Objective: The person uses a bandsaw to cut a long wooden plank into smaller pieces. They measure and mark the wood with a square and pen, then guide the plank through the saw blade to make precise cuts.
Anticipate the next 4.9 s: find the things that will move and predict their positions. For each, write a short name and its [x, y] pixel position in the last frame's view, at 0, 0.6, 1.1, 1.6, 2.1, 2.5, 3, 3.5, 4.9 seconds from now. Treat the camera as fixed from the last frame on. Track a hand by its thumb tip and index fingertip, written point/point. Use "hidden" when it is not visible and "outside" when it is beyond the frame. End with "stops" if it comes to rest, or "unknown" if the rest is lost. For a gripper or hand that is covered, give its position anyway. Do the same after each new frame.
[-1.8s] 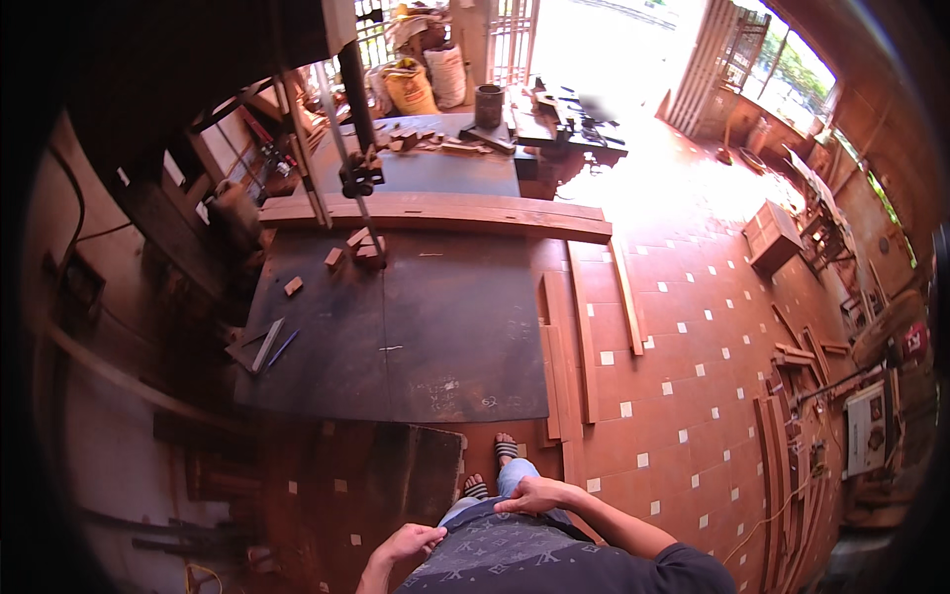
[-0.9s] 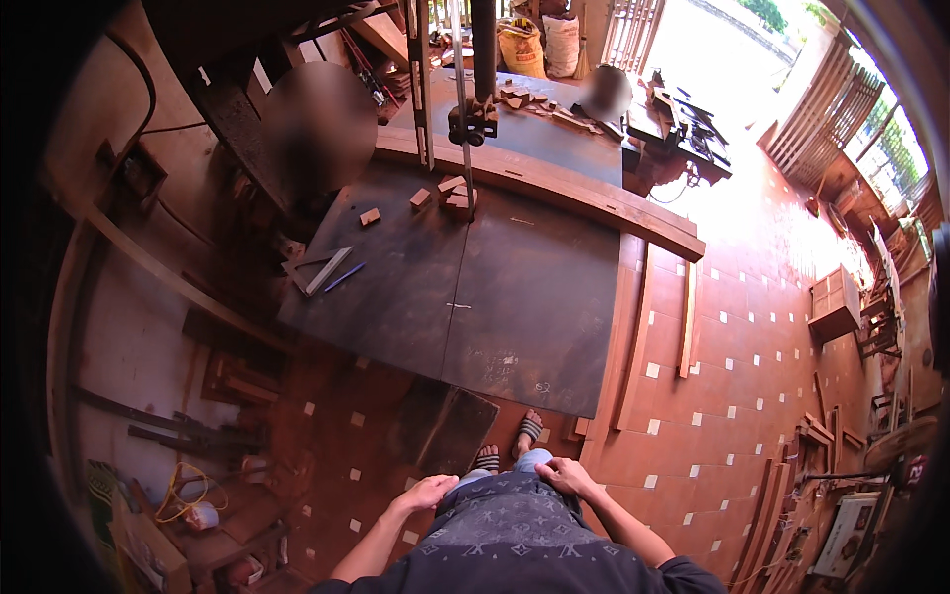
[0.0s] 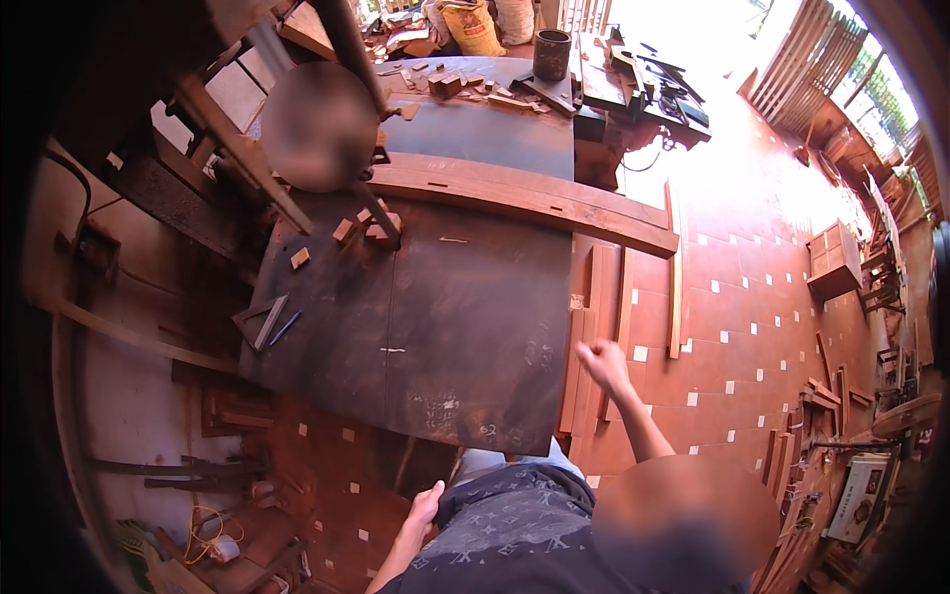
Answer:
long wooden plank with slotted end: [514, 200] [524, 206] [563, 241] [613, 306] [542, 363] [507, 345] [502, 339] [512, 340] [446, 351]
left hand: [439, 483]/[447, 497] [417, 428]/[422, 432] [512, 354]/[503, 342] [582, 309]/[577, 270] [507, 379]/[497, 346] [476, 365]/[468, 333] [489, 358]/[476, 325] [486, 358]/[477, 321] [402, 376]/[396, 344]
right hand: [575, 347]/[580, 359] [561, 223]/[558, 225] [691, 295]/[685, 286] [769, 417]/[759, 408] [738, 367]/[731, 373] [735, 352]/[730, 361] [672, 351]/[657, 347] [670, 341]/[660, 334] [579, 309]/[612, 338]

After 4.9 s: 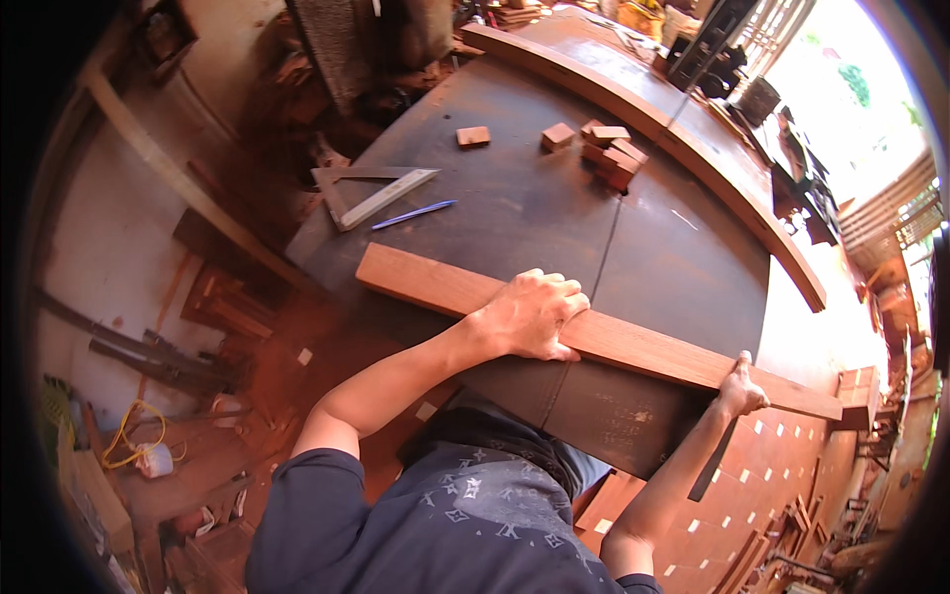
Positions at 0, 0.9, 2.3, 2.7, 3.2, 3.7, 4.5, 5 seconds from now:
long wooden plank with slotted end: [623, 345] [553, 324] stops
metal triangular square: [365, 193] [365, 193] [403, 301] [420, 295] [418, 298] [416, 298] [418, 301] [426, 297]
blue pen: [413, 215] [466, 249] [484, 228] [521, 253] [535, 243] [450, 206] [413, 223] [418, 200]
left hand: [575, 360]/[581, 312] [459, 226]/[456, 211] [411, 205]/[400, 212] [388, 299]/[400, 319] [403, 290]/[422, 303] [405, 291]/[423, 305] [406, 293]/[424, 306] [404, 295]/[419, 313]
right hand: [742, 349]/[753, 389] [472, 228]/[463, 195] [438, 245]/[442, 217] [476, 260]/[482, 244] [486, 242]/[486, 219] [407, 239]/[413, 242] [382, 262]/[391, 258] [384, 240]/[399, 237]

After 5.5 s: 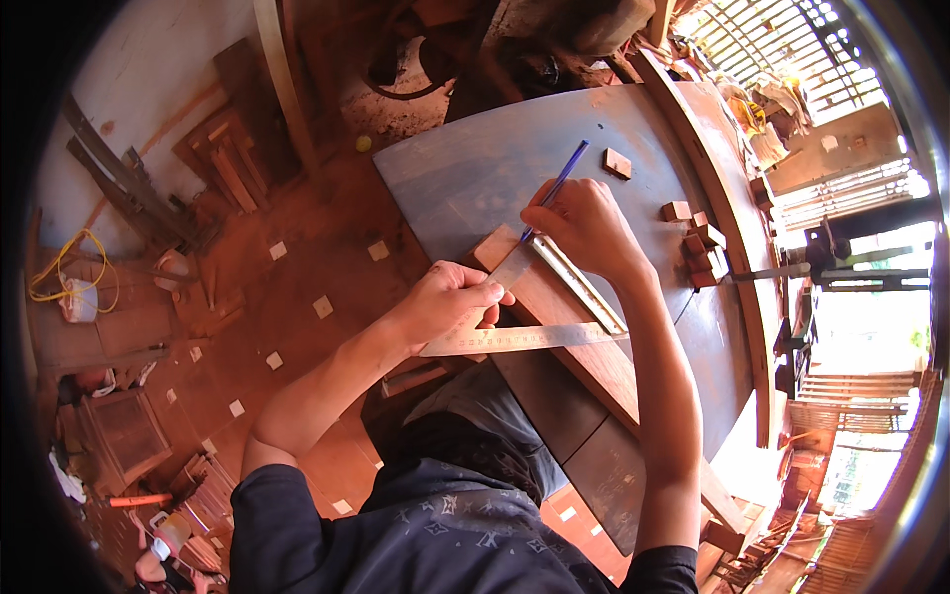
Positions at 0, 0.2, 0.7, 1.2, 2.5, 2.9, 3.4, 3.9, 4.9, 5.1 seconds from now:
long wooden plank with slotted end: [617, 379] [617, 379] [631, 397] [629, 400] [618, 377] stops
metal triangular square: [534, 306] [536, 305] [576, 298] [567, 313] [547, 298] [548, 299] [550, 300] [550, 305] [545, 306] [544, 282]
blue pen: [555, 189] [610, 220] [676, 303] [662, 328] [625, 297] [628, 301] [632, 300] [567, 199] [560, 193] [613, 167]
left hand: [503, 287]/[507, 311] [506, 287]/[505, 312] [480, 272]/[519, 233] [486, 272]/[518, 241] [527, 275]/[528, 291] [526, 277]/[527, 296] [527, 276]/[526, 297] [520, 277]/[519, 296] [511, 275]/[507, 298] [514, 249]/[509, 273]
right hand: [532, 214]/[539, 214] [567, 224]/[570, 226] [624, 292]/[627, 300] [616, 306]/[617, 301] [581, 282]/[586, 266] [580, 283]/[589, 268] [594, 275]/[602, 250] [531, 231]/[537, 227] [531, 220]/[539, 219] [568, 180]/[568, 184]

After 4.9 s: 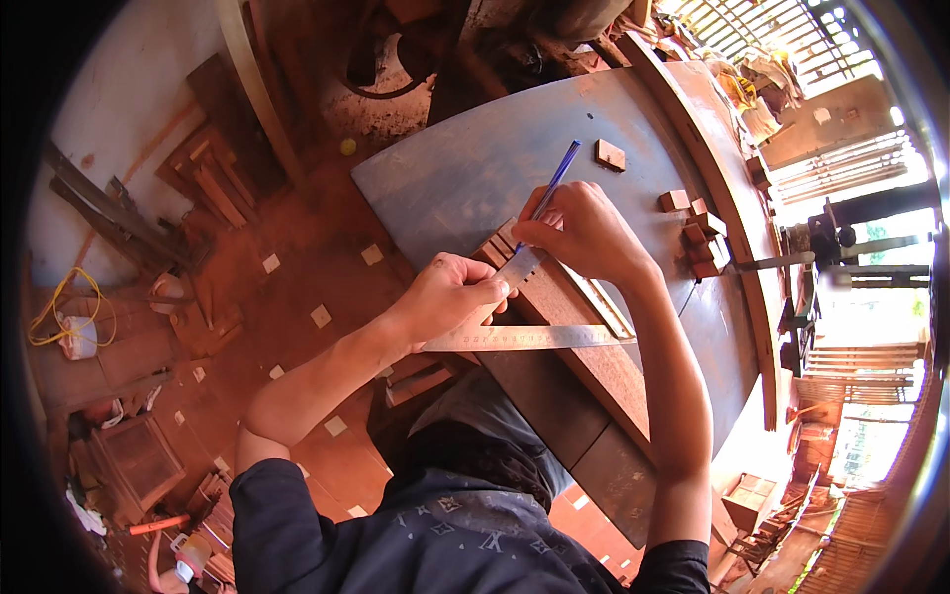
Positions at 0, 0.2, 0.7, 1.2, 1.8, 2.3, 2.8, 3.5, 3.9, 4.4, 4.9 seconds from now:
long wooden plank with slotted end: [623, 382] [623, 382] [623, 382] [623, 382] [650, 424] [690, 419] [719, 394] [714, 382] [718, 380] stops
metal triangular square: [542, 312] [539, 289] [469, 152] [486, 158] stops
blue pen: [549, 195] [605, 164] [563, 184] [517, 193] stops
left hand: [504, 284]/[502, 308] [504, 259]/[502, 284] [448, 150]/[432, 155] [456, 157]/[436, 124] [560, 363]/[594, 319] [662, 396]/[683, 357] [702, 369]/[727, 336] [699, 363]/[719, 327] [702, 360]/[719, 330] stops
right hand: [521, 226]/[530, 224] [557, 182]/[557, 186] [570, 207]/[571, 193] [550, 214]/[556, 200] [685, 486]/[672, 497] [721, 478]/[713, 470] [743, 449]/[736, 441] [747, 440]/[741, 427] stops

